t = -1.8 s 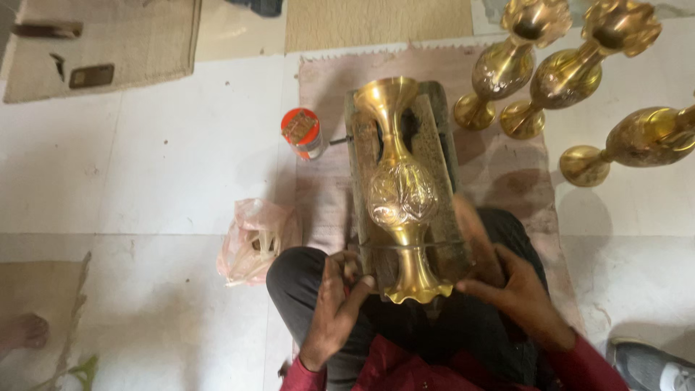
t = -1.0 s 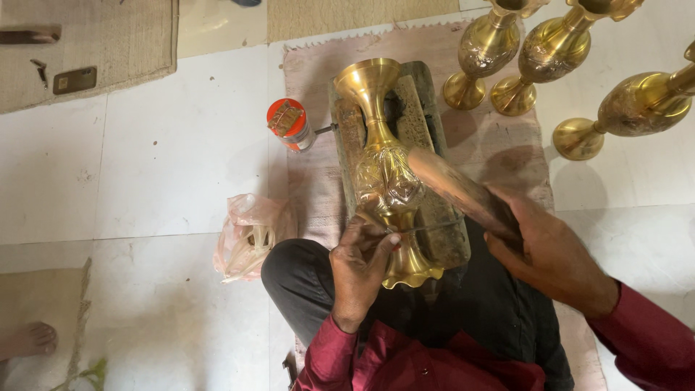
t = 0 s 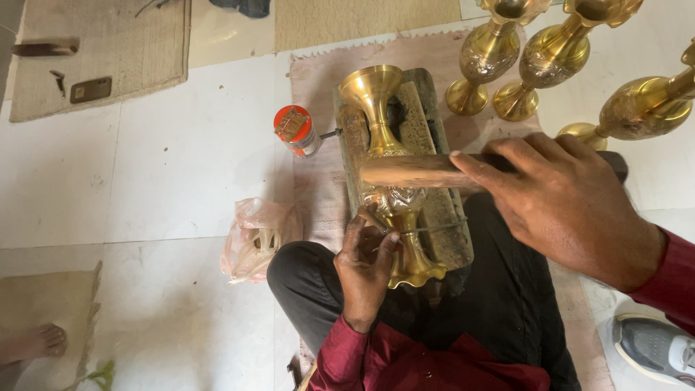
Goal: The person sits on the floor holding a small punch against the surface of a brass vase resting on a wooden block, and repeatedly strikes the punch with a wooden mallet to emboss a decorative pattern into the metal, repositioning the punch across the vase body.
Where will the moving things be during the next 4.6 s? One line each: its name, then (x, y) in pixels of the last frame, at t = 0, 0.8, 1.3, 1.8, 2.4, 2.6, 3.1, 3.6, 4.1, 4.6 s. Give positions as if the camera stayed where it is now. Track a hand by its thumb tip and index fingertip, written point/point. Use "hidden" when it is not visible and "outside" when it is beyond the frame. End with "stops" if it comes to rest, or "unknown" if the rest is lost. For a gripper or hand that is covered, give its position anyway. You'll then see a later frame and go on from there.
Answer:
wooden mallet stick: (492, 171) (435, 174) (436, 183) (465, 172) (495, 169) (512, 186) (530, 200) (516, 200) (504, 180) (492, 168)
small metal punch: (377, 218) (375, 226) (377, 230) (381, 215) (399, 213) (406, 215) (424, 219) (422, 212) (419, 211) (389, 218)
left hand: (393, 237)/(372, 210) (394, 240)/(370, 220) (396, 238)/(374, 218) (399, 235)/(377, 207) (406, 234)/(396, 200) (409, 236)/(400, 202) (420, 236)/(429, 201) (416, 238)/(422, 201) (415, 237)/(418, 202) (402, 235)/(390, 210)
right hand: (499, 199)/(463, 157) (457, 203)/(407, 162) (462, 213)/(410, 176) (476, 195)/(437, 164) (522, 205)/(502, 152) (522, 212)/(484, 171) (544, 228)/(547, 178) (534, 224)/(502, 185) (515, 208)/(497, 162) (506, 198)/(454, 168)

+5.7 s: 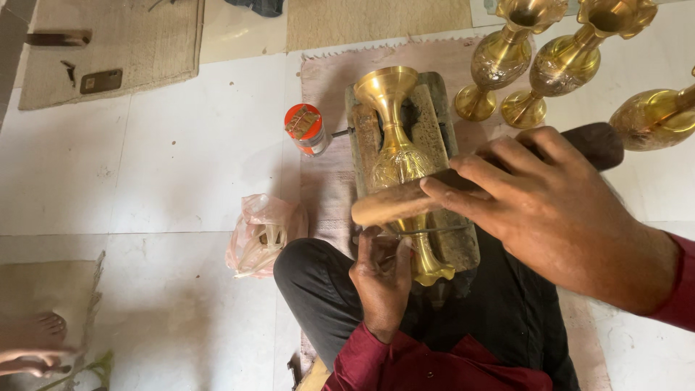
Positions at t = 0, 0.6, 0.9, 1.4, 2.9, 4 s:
wooden mallet stick: (486, 179) (516, 180) (531, 195) (541, 206) (488, 204) (495, 176)
small metal punch: (382, 236) (294, 161) (301, 201) hidden (382, 238) (370, 225)
pink plastic bag: (265, 234) (265, 234) (265, 234) (244, 311) (254, 366) (254, 366)
left hand: (406, 241)/(386, 225) (304, 170)/(301, 170) (306, 201)/(300, 199) (295, 275)/(295, 271) (390, 251)/(391, 233) (397, 240)/(379, 215)
right hand: (479, 209)/(433, 180) (527, 209)/(499, 170) (537, 219)/(516, 183) (552, 229)/(532, 192) (502, 230)/(487, 188) (503, 196)/(459, 168)

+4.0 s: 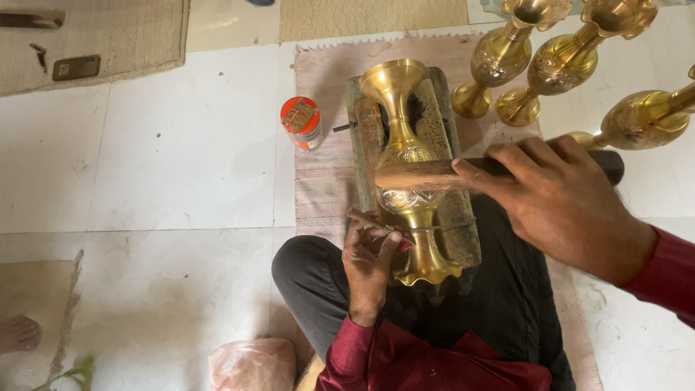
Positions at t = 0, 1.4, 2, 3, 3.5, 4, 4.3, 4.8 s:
wooden mallet stick: (498, 173) (453, 150) (456, 162) (497, 173) (466, 163) (442, 144) (417, 146) (407, 157)
small metal punch: (369, 222) (381, 214) (393, 212) (413, 217) (394, 213) (380, 214) (375, 220) (371, 222)
left hand: (397, 236)/(378, 212) (399, 232)/(387, 213) (408, 234)/(402, 211) (413, 238)/(422, 218) (409, 235)/(404, 213) (402, 230)/(392, 212) (399, 232)/(382, 212) (398, 236)/(381, 217)
right hand: (505, 193)/(463, 164) (469, 179)/(415, 139) (486, 188)/(446, 153) (523, 206)/(496, 159) (491, 186)/(444, 154) (437, 176)/(393, 151) (412, 179)/(372, 157) (411, 178)/(367, 155)

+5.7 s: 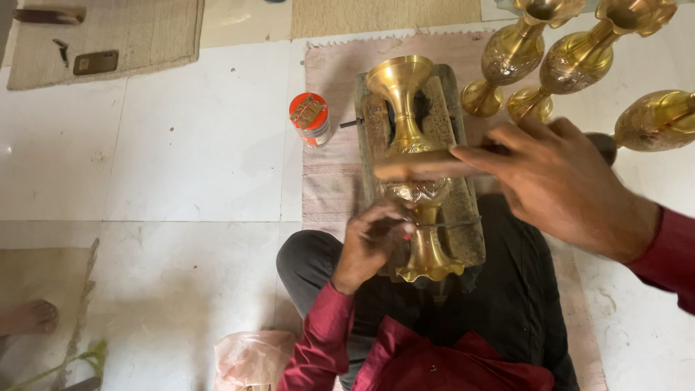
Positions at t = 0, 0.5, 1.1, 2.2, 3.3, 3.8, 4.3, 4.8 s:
wooden mallet stick: (494, 160) (513, 196) (526, 209) (514, 203) (539, 225) (512, 222) (541, 222) (564, 215)
small metal punch: (400, 212) (433, 216) (433, 219) (431, 216) (449, 225) (460, 216) stops
left hand: (409, 226)/(406, 211) (423, 232)/(442, 209) (415, 233)/(440, 218) (425, 238)/(435, 206) (428, 241)/(455, 214) (432, 229)/(462, 204) (433, 230)/(465, 206) (439, 231)/(464, 204)
right hand: (496, 182)/(454, 144) (534, 223)/(518, 175) (545, 232)/(536, 190) (536, 231)/(519, 187) (563, 249)/(544, 213) (525, 247)/(515, 205) (543, 244)/(552, 206) (547, 240)/(562, 199)

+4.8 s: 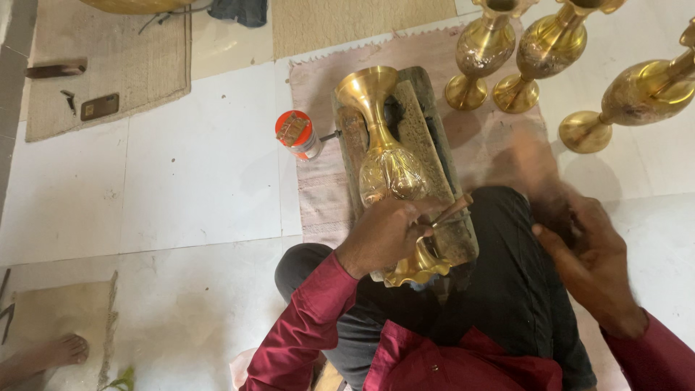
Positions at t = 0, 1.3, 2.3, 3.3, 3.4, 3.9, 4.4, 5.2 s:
wooden mallet stick: (554, 201) (528, 213) (498, 219) (488, 151) (494, 152) (497, 151) (506, 150) (526, 152)
small metal punch: (451, 212) (450, 212) (416, 204) (404, 207) (405, 206) (409, 208) stops
left hand: (430, 231)/(450, 201) (431, 234)/(442, 204) (418, 230)/(418, 195) (413, 230)/(401, 200) (414, 229)/(402, 199) (415, 231)/(405, 198) stops
right hand: (540, 228)/(550, 185) (541, 242)/(533, 199) (516, 248)/(503, 205) (519, 181)/(477, 142) (517, 180)/(468, 145) (530, 182)/(491, 135) (522, 183)/(496, 129) (550, 177)/(496, 143)

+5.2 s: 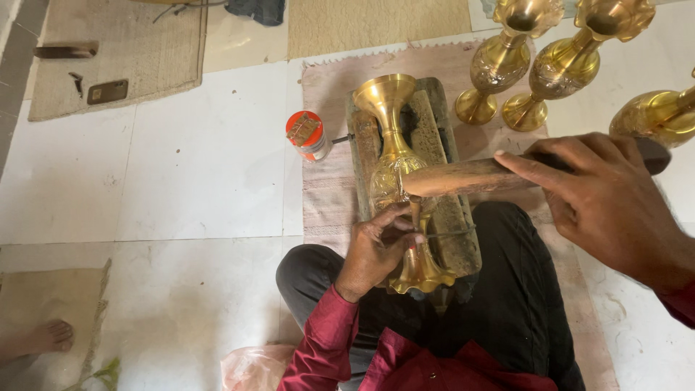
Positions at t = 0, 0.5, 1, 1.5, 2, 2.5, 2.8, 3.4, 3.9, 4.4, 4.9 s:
wooden mallet stick: (535, 171) (535, 171) (535, 177) (521, 180) (541, 187) (547, 180) (544, 197) (552, 190) (539, 191) (513, 207) (536, 174)
small metal punch: (416, 215) (415, 215) (414, 215) (425, 223) (432, 221) (432, 222) (431, 223) (429, 227) (426, 231) (422, 221) (413, 227)
left hand: (419, 239)/(414, 204) (418, 238)/(415, 206) (416, 241)/(414, 206) (424, 247)/(425, 212) (428, 247)/(434, 207) (427, 247)/(433, 207) (426, 248)/(435, 208) (423, 250)/(432, 215) (419, 250)/(430, 214) (426, 245)/(422, 212) (420, 247)/(409, 215)
right hand: (557, 196)/(506, 159) (559, 198)/(509, 161) (548, 207)/(507, 165) (534, 209)/(522, 160) (552, 208)/(534, 165) (545, 215)/(550, 163) (551, 218)/(536, 178) (547, 219)/(557, 168) (550, 223)/(539, 175) (526, 231)/(502, 187) (533, 208)/(494, 168)

